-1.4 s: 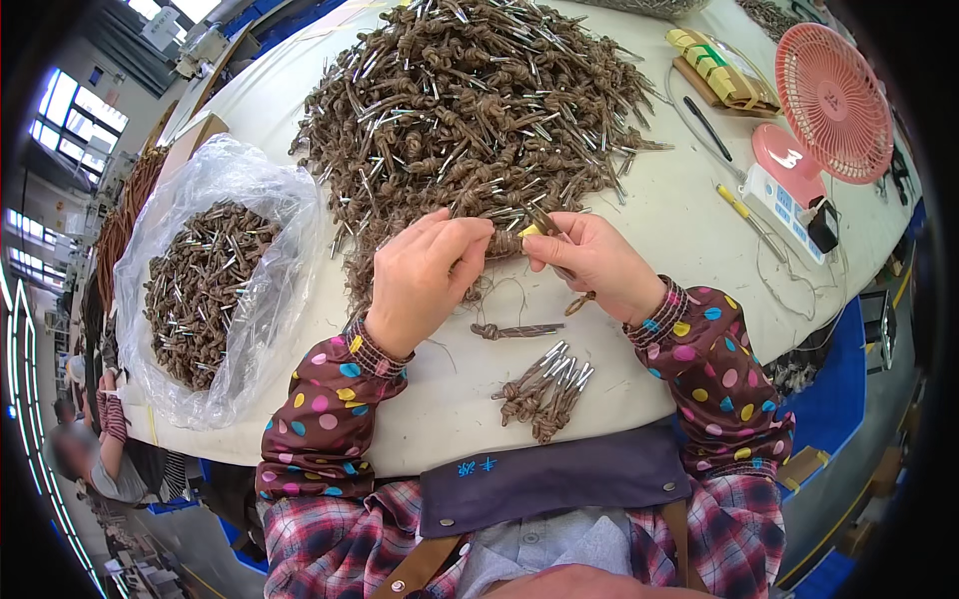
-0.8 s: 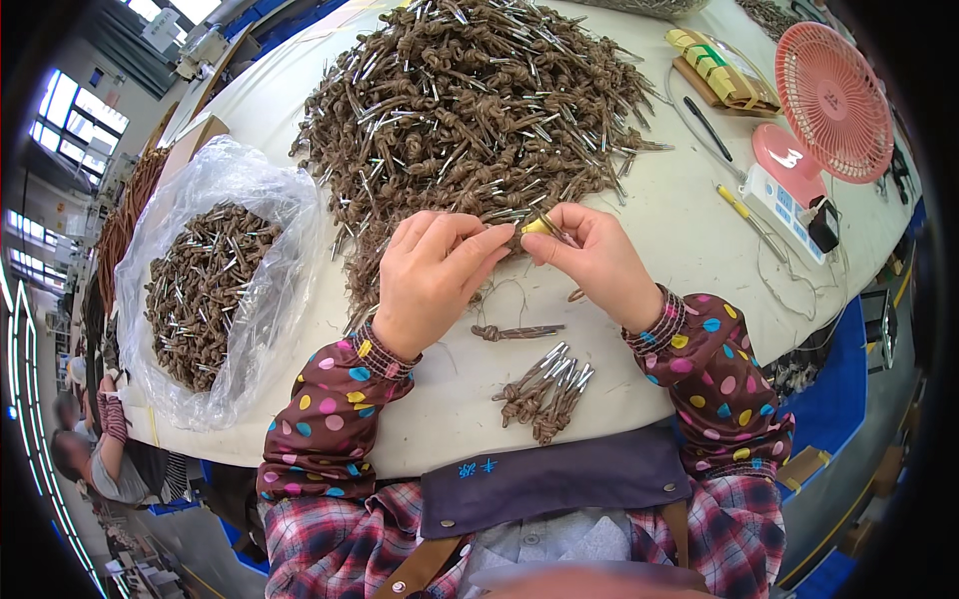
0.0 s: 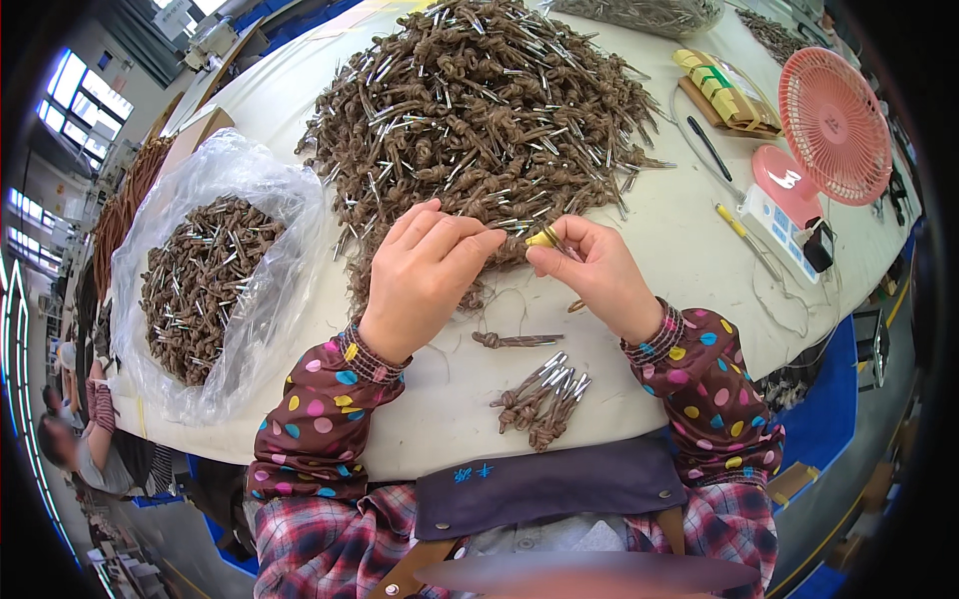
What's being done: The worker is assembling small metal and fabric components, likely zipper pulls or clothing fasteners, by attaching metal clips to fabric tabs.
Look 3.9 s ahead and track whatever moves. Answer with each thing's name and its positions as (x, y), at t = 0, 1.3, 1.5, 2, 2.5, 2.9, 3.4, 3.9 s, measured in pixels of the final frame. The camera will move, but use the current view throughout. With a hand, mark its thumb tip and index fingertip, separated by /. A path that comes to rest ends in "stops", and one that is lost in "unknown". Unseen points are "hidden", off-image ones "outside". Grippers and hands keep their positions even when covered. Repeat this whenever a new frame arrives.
metal thread snips: (562, 247) (526, 253) (549, 250) (562, 248) (548, 261) (560, 246) (551, 251) (552, 273)
knotted brown cord with metal tips: (512, 247) (507, 260) (505, 247) (506, 248) (478, 273) (504, 275) (501, 286) (502, 275)
left hand: (482, 247)/(490, 232) (492, 253)/(491, 246) (482, 234)/(480, 233) (491, 261)/(499, 216) (504, 267)/(509, 246) (498, 267)/(497, 261) (497, 262)/(501, 270) (495, 256)/(494, 259)
right hand: (527, 254)/(533, 254) (534, 267)/(557, 248) (533, 257)/(549, 222) (543, 262)/(556, 245) (543, 272)/(543, 249) (539, 257)/(551, 238) (528, 273)/(542, 209) (519, 280)/(549, 268)

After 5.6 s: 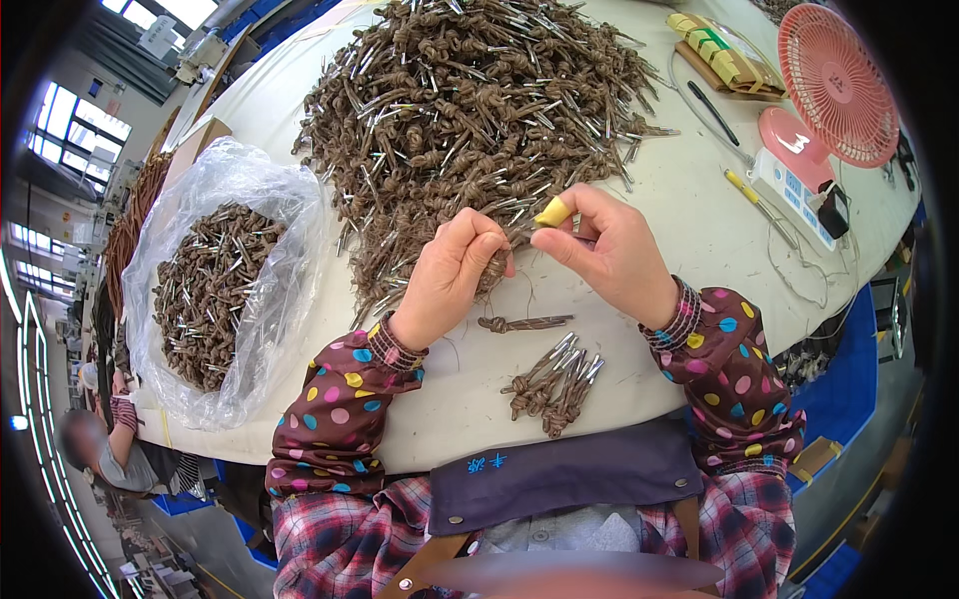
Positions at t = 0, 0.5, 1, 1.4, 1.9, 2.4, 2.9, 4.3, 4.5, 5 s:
metal thread snips: (571, 231) (550, 232) (613, 201) (573, 223) (547, 234) (561, 222) (558, 234) (569, 236) (567, 281) (579, 320)
knotted brown cord with metal tips: (496, 262) (511, 243) (501, 215) (518, 248) (523, 247) (530, 265) (510, 264) (534, 289) (539, 321) (533, 376)
left hand: (497, 242)/(501, 252) (512, 263)/(499, 190) (488, 229)/(477, 167) (495, 240)/(537, 225) (520, 265)/(515, 223) (505, 270)/(507, 262) (499, 255)/(502, 257) (493, 274)/(489, 268) (410, 263)/(415, 245) (449, 255)/(462, 235)
right hand: (530, 253)/(550, 231) (523, 239)/(526, 187) (582, 199)/(597, 145) (541, 235)/(541, 201) (537, 240)/(548, 215) (536, 238)/(537, 226) (532, 245)/(541, 209) (534, 260)/(538, 245) (547, 293)/(549, 282) (568, 324)/(562, 295)

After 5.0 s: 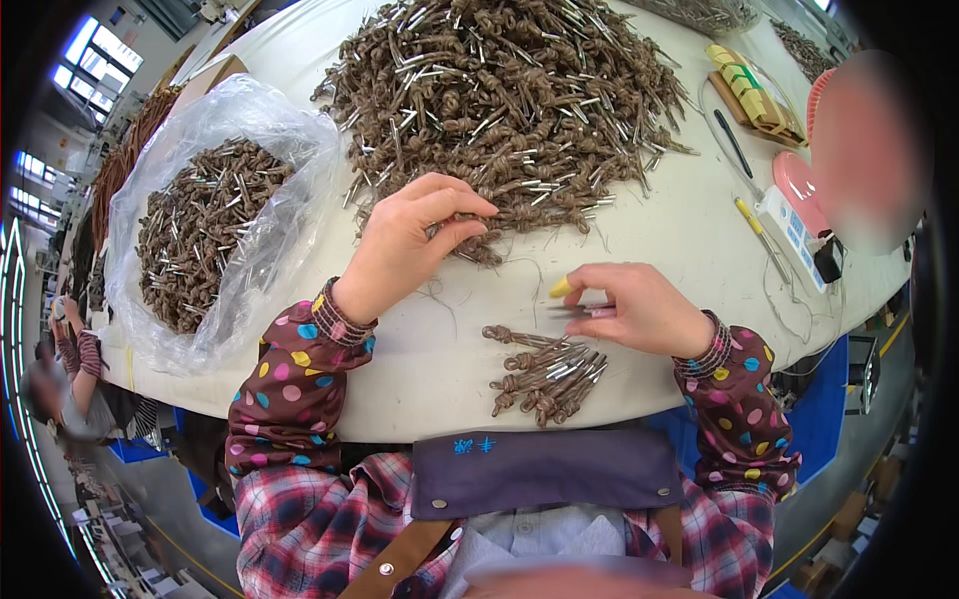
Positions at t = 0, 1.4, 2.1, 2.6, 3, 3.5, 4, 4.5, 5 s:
metal thread snips: (584, 311) (581, 215) (570, 224) (525, 212) (515, 216) (562, 196) (542, 211) (556, 203) (558, 211)
knotted brown cord with metal tips: (462, 228) (522, 210) (517, 213) (505, 225) (504, 225) (509, 207) (505, 213) (506, 213) (504, 198)
left hand: (469, 225)/(486, 208) (491, 219)/(500, 194) (486, 213)/(482, 203) (489, 215)/(488, 204) (491, 218)/(491, 208) (486, 210)/(481, 204) (484, 207)/(480, 201) (490, 208)/(480, 199) (468, 167)/(481, 161)
right hand: (573, 314)/(571, 284) (551, 230)/(558, 198) (543, 226)/(558, 188) (532, 224)/(559, 209) (533, 227)/(552, 216) (538, 216)/(568, 183) (527, 225)/(554, 199) (532, 220)/(555, 195) (534, 216)/(541, 188)

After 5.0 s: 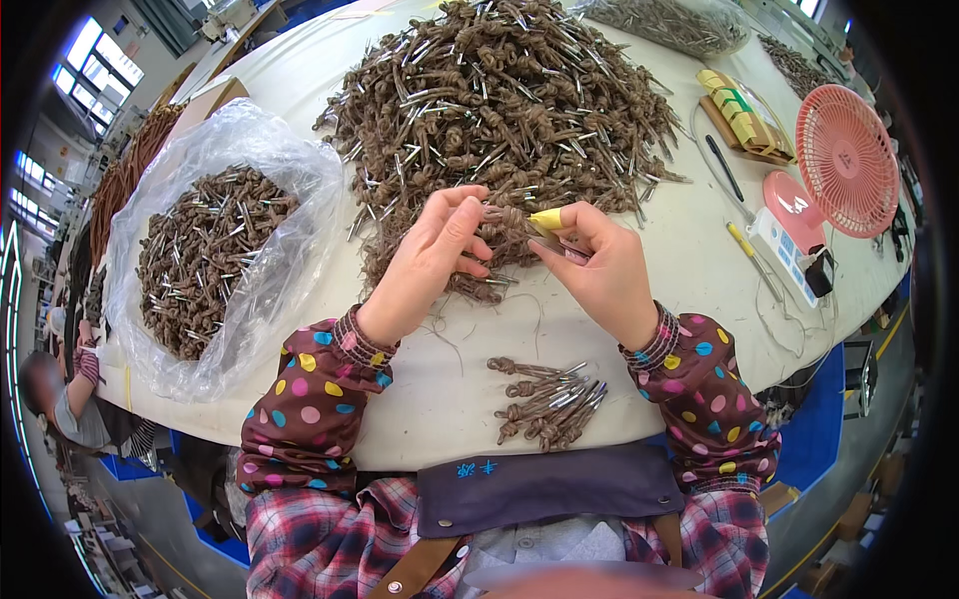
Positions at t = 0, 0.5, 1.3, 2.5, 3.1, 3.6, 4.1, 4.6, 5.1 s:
metal thread snips: (557, 244) (563, 245) (541, 241) (582, 238) (572, 251) (565, 249) (565, 245) (550, 250) (560, 242)
knotted brown cord with metal tips: (505, 232) (511, 231) (516, 264) (532, 239) (523, 264) (528, 266) (515, 282) (506, 294) (532, 272)
left hand: (471, 203)/(483, 196) (483, 224)/(481, 221) (479, 231)/(483, 225) (424, 206)/(427, 189) (499, 275)/(512, 254) (503, 285)/(521, 257) (501, 280)/(509, 267) (509, 275)/(513, 282) (475, 244)/(480, 233)
right hand: (534, 250)/(541, 222) (536, 244)/(540, 228) (521, 251)/(554, 232) (554, 250)/(557, 236) (552, 255)/(564, 247) (552, 250)/(567, 243) (541, 245)/(554, 252) (529, 255)/(546, 242) (545, 251)/(565, 237)

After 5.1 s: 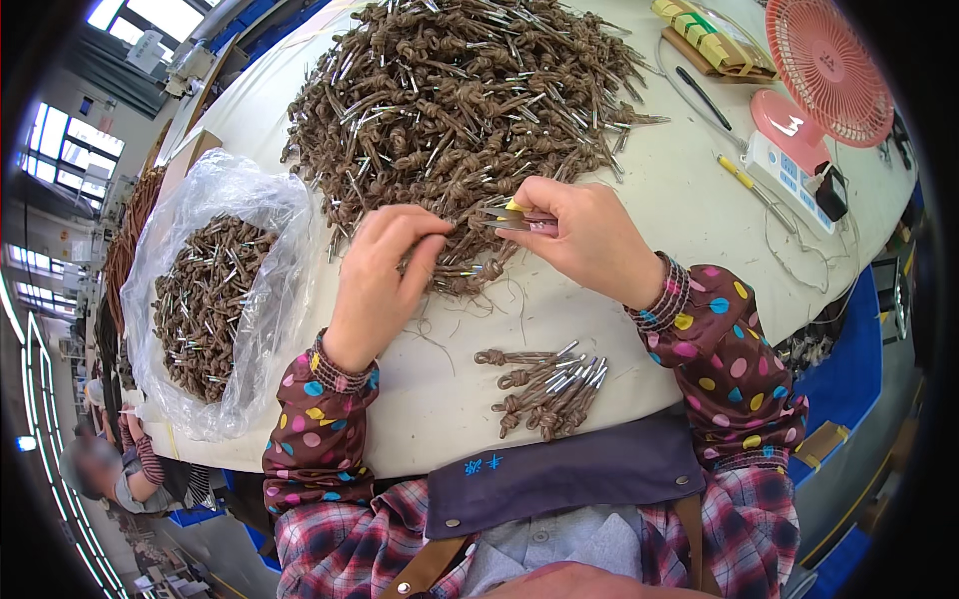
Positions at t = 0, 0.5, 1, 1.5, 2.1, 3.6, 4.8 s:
metal thread snips: (521, 220) (496, 250) (521, 227) (514, 212) (511, 265) (549, 238) (526, 265)
knotted brown cord with metal tips: (498, 258) (471, 282) (479, 273) (469, 272) (465, 271) (504, 276) (474, 272)
left hand: (434, 243)/(437, 230) (479, 276)/(480, 266) (466, 263)/(462, 259) (464, 256)/(470, 257) (464, 255)/(462, 253) (488, 299)/(501, 254) (471, 260)/(472, 259)
right hand: (506, 233)/(525, 214) (501, 255)/(506, 235) (498, 240)/(513, 223) (499, 227)/(519, 207) (488, 277)/(521, 263) (524, 258)/(516, 253) (506, 276)/(532, 253)

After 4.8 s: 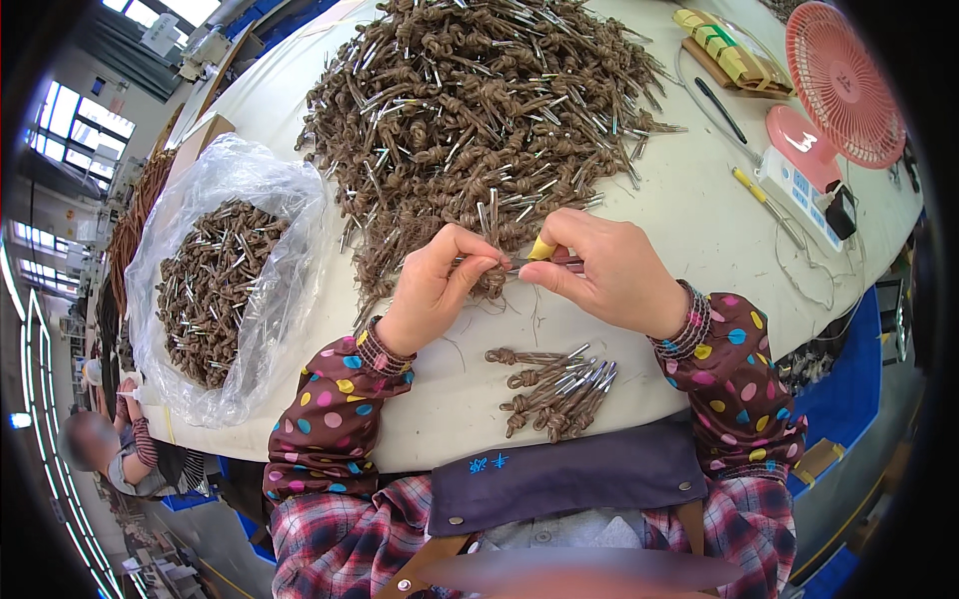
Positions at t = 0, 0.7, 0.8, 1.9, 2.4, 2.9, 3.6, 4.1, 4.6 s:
metal thread snips: (545, 265) (574, 240) (574, 231) (585, 208) (578, 216) (560, 215) (512, 226) (538, 232) (554, 215)
knotted brown cord with metal tips: (491, 270) (498, 282) (500, 284) (528, 366) stops
knotted brown cord with metal tips: hidden hidden hidden (524, 232) (509, 224) (506, 232) (496, 239) (491, 224) (509, 224)
left hand: (489, 257)/(490, 256) (498, 274)/(499, 268) (500, 277)/(501, 271) (494, 256)/(509, 228) (465, 225)/(471, 195) (471, 229)/(472, 219) (484, 233)/(475, 222) (461, 209)/(470, 213) (490, 240)/(494, 198)
right hand: (525, 275)/(551, 254) (529, 263)/(548, 246) (529, 254)/(545, 240) (551, 227)/(546, 209) (536, 227)/(537, 215) (527, 229)/(523, 230) (517, 237)/(551, 222) (515, 251)/(532, 210) (526, 233)/(528, 228)

